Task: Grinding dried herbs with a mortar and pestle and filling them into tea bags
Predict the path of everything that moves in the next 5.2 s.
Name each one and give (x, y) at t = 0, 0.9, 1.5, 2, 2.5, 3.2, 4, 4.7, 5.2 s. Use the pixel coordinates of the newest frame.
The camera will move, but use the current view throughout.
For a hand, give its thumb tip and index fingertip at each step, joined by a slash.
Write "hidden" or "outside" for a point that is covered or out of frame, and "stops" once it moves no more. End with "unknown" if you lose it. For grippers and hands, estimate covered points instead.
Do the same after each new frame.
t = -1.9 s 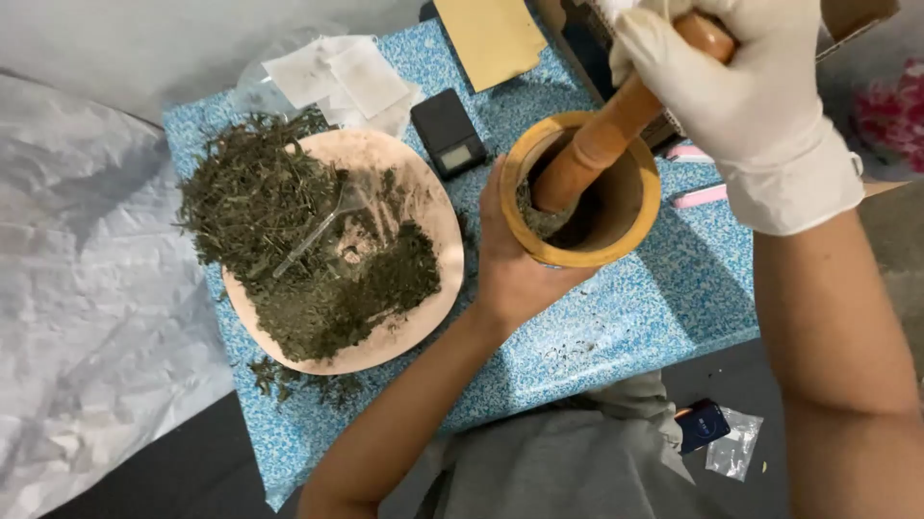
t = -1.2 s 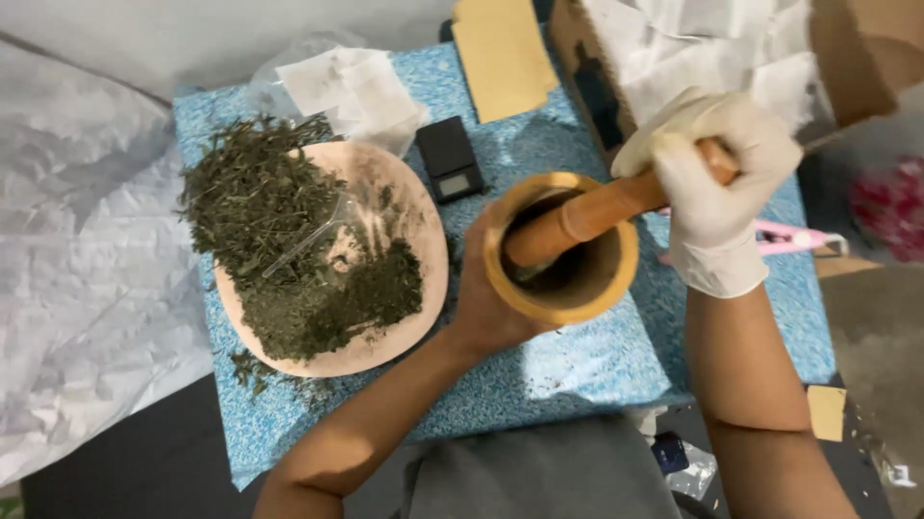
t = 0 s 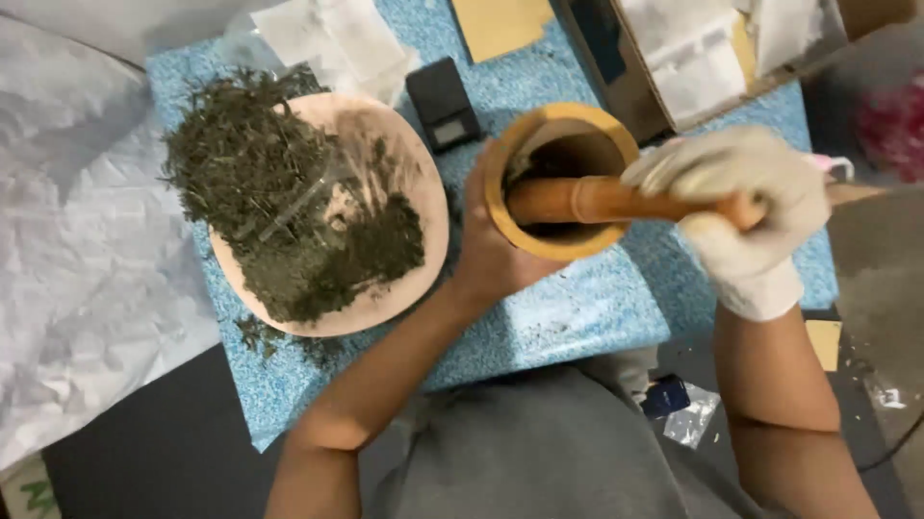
wooden mortar: (562, 182) (569, 209) (568, 201) (571, 204) (574, 206) (540, 246) (540, 279) (556, 231) (559, 202)
wooden pestle: (621, 202) (594, 158) (554, 226) (585, 157) (604, 253) (508, 218) (547, 250) (577, 276) (552, 240)
left hand: (594, 249)/(518, 150) (589, 269)/(500, 176) (541, 261)/(486, 172) (591, 267)/(505, 170) (591, 274)/(498, 176) (574, 294)/(480, 219) (573, 292)/(517, 227) (591, 312)/(501, 194) (573, 261)/(525, 139)
right hand: (680, 240)/(674, 200) (585, 34)/(580, 72) (565, 245)/(543, 247) (580, 20)/(584, 76) (691, 295)/(673, 328) (374, 147)/(443, 194) (357, 227)/(435, 244) (606, 345)/(603, 335) (574, 310)/(559, 297)

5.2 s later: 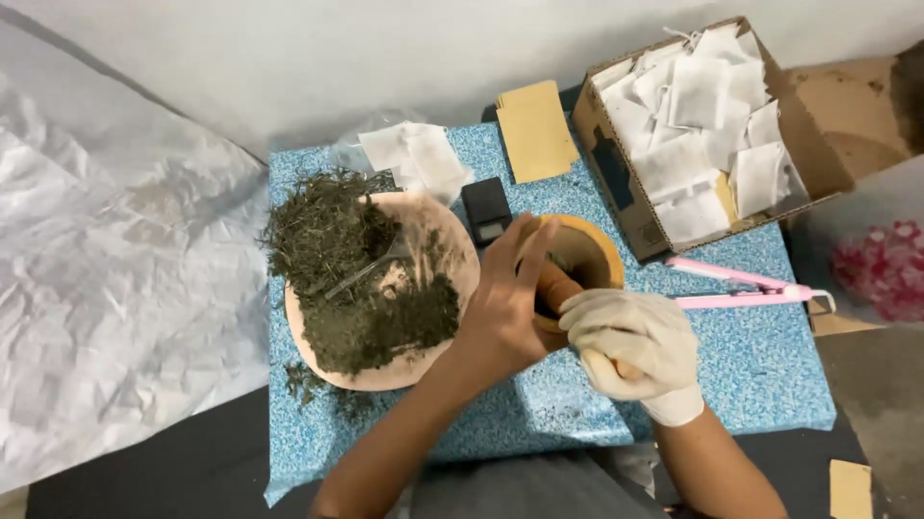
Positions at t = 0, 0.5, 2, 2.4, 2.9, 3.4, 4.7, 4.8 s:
wooden mortar: (575, 271) (572, 233) (581, 248) (580, 308) (578, 314) (580, 309) (583, 296) (583, 298)
wooden pestle: (567, 298) (585, 309) (553, 260) (572, 262) (597, 264) (626, 267) (625, 243) (624, 250)
left hand: (583, 322)/(553, 221) (592, 315)/(569, 205) (563, 290)/(556, 200) (619, 281)/(595, 212) (620, 276)/(596, 207) (612, 276)/(592, 207) stops
right hand: (582, 357)/(571, 345) (538, 310)/(579, 320) (505, 326)/(528, 326) (557, 224)/(566, 266) (595, 280)/(601, 309) (616, 295)/(599, 299) (645, 253)/(589, 281) (637, 253)/(581, 283)

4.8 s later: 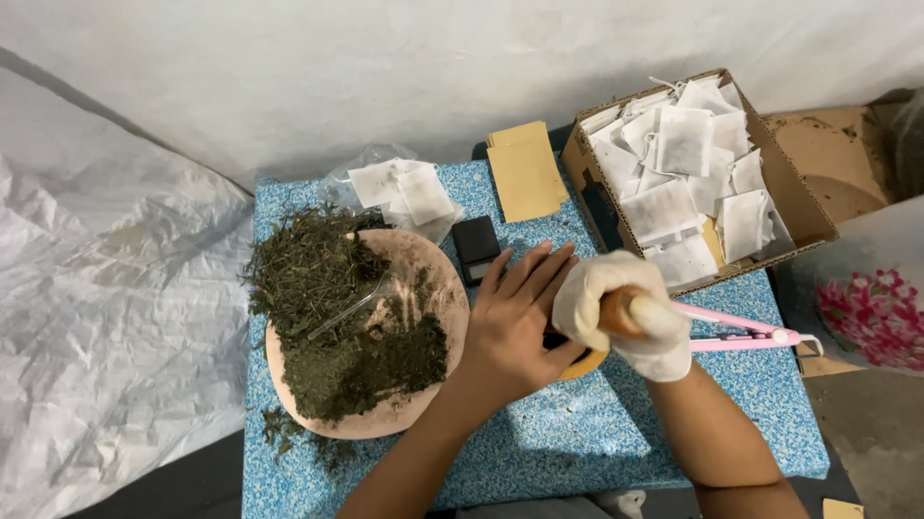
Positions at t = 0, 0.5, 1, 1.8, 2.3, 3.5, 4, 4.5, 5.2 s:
wooden mortar: (576, 352) (579, 311) (582, 273) (576, 334) (574, 331) (584, 313) (567, 362) (585, 338) (578, 339)
wooden pestle: (618, 311) (599, 319) (595, 356) (592, 271) (597, 265) (570, 352) (531, 311) (598, 289) (610, 301)
left hand: (606, 324)/(581, 262) (615, 342)/(583, 261) (605, 356)/(585, 263) (598, 329)/(570, 266) (597, 322)/(573, 259) (589, 338)/(599, 268) (597, 336)/(580, 270) (612, 386)/(589, 251) (600, 382)/(587, 282)
right hand: (632, 318)/(574, 341) (599, 313)/(574, 350) (581, 364)/(555, 371) (603, 207)/(583, 259) (655, 175)/(606, 198) (568, 418)/(579, 411) (488, 290)/(527, 314) (610, 206)/(604, 228) (657, 236)/(636, 258)

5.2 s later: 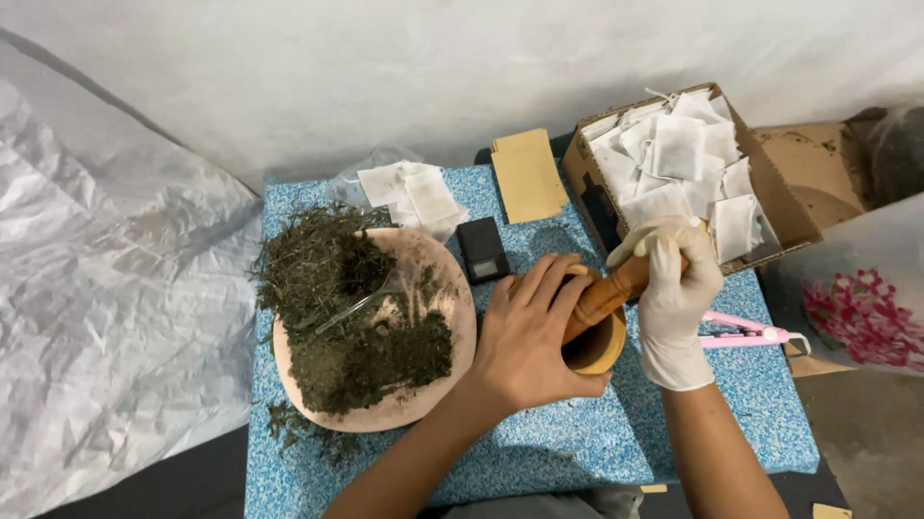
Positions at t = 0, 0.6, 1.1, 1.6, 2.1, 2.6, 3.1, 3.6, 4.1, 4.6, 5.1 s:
wooden mortar: (582, 329) (576, 318) (568, 309) (583, 306) (563, 331) (569, 326) (568, 328) (566, 329) (558, 351) (568, 324) (565, 326)
wooden pestle: (614, 290) (619, 356) (548, 327) (549, 310) (551, 295) (582, 292) (598, 303) (577, 360) (589, 328) (600, 298) (588, 351)
left hand: (603, 370)/(590, 275) (616, 370)/(574, 284) (560, 317)/(530, 265) (580, 363)/(528, 286) (588, 368)/(510, 278) (597, 386)/(518, 282) (594, 375)/(521, 290) (589, 370)/(517, 291) (596, 383)/(491, 294) (605, 368)/(505, 292) (598, 378)/(502, 291)
right hand: (658, 228)/(638, 250) (670, 373)/(648, 373) (498, 399)/(539, 407) (431, 321)/(479, 347) (505, 208)/(528, 258) (606, 185)/(593, 227) (653, 211)/(632, 242) (627, 408)/(603, 402) (442, 261)/(501, 293) (609, 227)/(618, 240) (632, 402)/(630, 426)

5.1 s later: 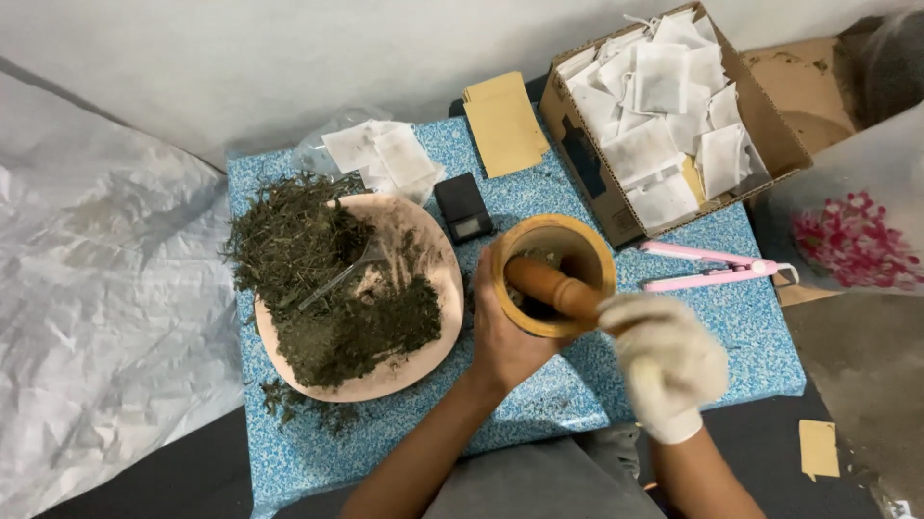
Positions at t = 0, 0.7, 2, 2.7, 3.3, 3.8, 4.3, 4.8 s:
wooden mortar: (553, 275) (552, 271) (547, 290) (555, 278) (560, 253) (552, 271) (554, 273) (554, 265)
wooden pestle: (576, 298) (539, 237) (537, 265) (583, 306) (588, 263) (591, 235) (593, 316) (541, 273)
left hand: (590, 325)/(485, 245) (586, 322)/(490, 242) (585, 320)/(487, 247) (587, 327)/(513, 236) (566, 308)/(488, 247) (586, 310)/(497, 246) (575, 327)/(491, 247) (502, 279)/(475, 305)
right hand: (623, 346)/(622, 369) (483, 148)/(513, 185) (459, 168)/(496, 184) (585, 364)/(608, 386) (442, 207)/(445, 241) (625, 184)/(640, 194) (623, 449)/(668, 454) (360, 317)/(442, 327)

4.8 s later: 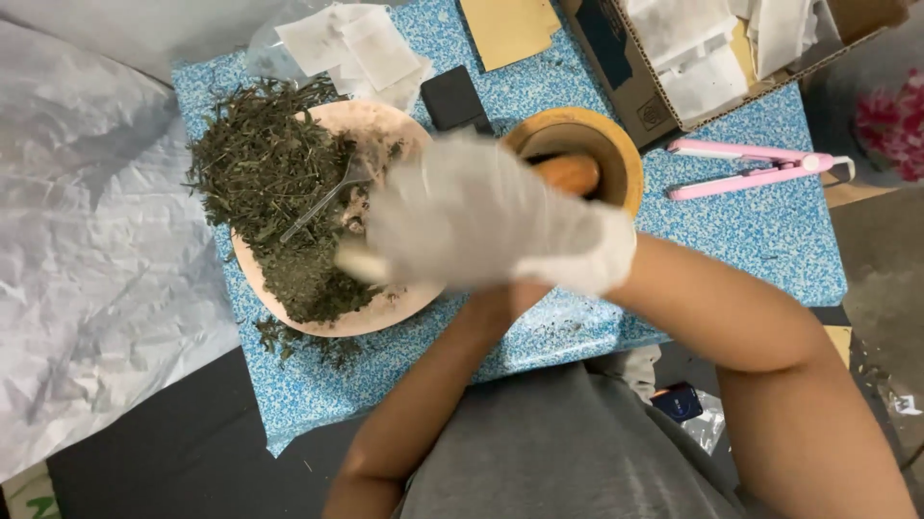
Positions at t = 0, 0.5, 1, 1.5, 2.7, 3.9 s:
wooden pestle: (559, 177) (578, 197) (595, 215) hidden (566, 219) (574, 223)
left hand: (511, 189)/(480, 223) (612, 229)/(498, 145) (568, 216)/(515, 141) (595, 243)/(504, 146) (549, 207)/(508, 134) (575, 257)/(499, 143)

